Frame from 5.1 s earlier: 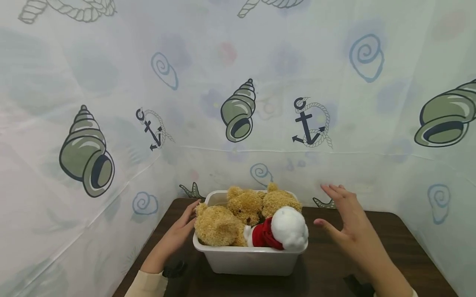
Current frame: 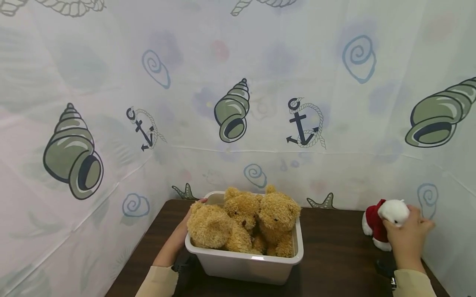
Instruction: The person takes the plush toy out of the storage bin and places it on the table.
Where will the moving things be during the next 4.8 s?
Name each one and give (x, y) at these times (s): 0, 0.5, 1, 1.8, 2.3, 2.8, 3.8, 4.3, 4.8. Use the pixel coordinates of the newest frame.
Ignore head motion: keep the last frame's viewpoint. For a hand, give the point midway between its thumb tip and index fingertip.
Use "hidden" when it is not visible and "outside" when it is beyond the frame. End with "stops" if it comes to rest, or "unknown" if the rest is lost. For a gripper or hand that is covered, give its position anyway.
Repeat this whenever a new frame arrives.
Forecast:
right hand: (388, 213) (387, 211) (388, 205) (331, 192) (283, 192) (271, 199) (266, 209) (266, 209) (270, 198)

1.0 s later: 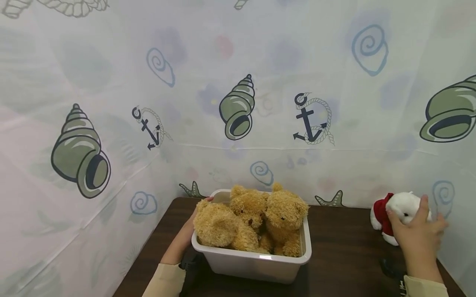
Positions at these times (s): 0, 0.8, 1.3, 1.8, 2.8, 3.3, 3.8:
right hand: (401, 204) (340, 191) (290, 190) (277, 198) (273, 207) (272, 208) (277, 197)

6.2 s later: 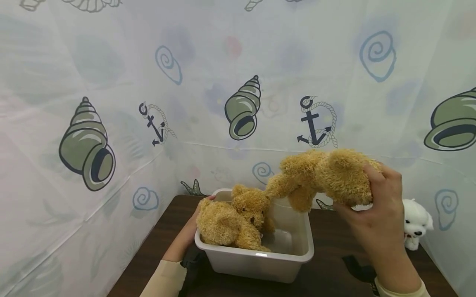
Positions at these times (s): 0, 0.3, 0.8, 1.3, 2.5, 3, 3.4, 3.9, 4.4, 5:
golden brown teddy bear: (326, 177) (348, 176) (373, 188) (372, 197) (354, 223) (355, 220) (353, 218) (352, 217) (353, 218) (357, 218)
right hand: (339, 182) (366, 183) (396, 198) (401, 195) (374, 217) (375, 217) (374, 213) (374, 212) (376, 210) (354, 192)

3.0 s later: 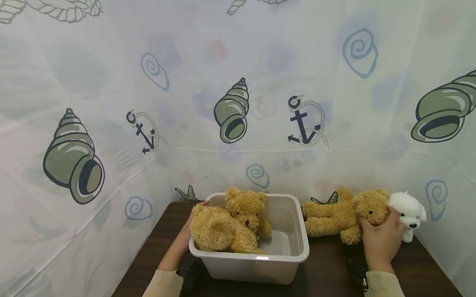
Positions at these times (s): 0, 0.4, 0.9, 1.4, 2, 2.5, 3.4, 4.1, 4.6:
right hand: (368, 211) (366, 208) (366, 206) (368, 205) (345, 188) (284, 161) (235, 177) (233, 201) unknown

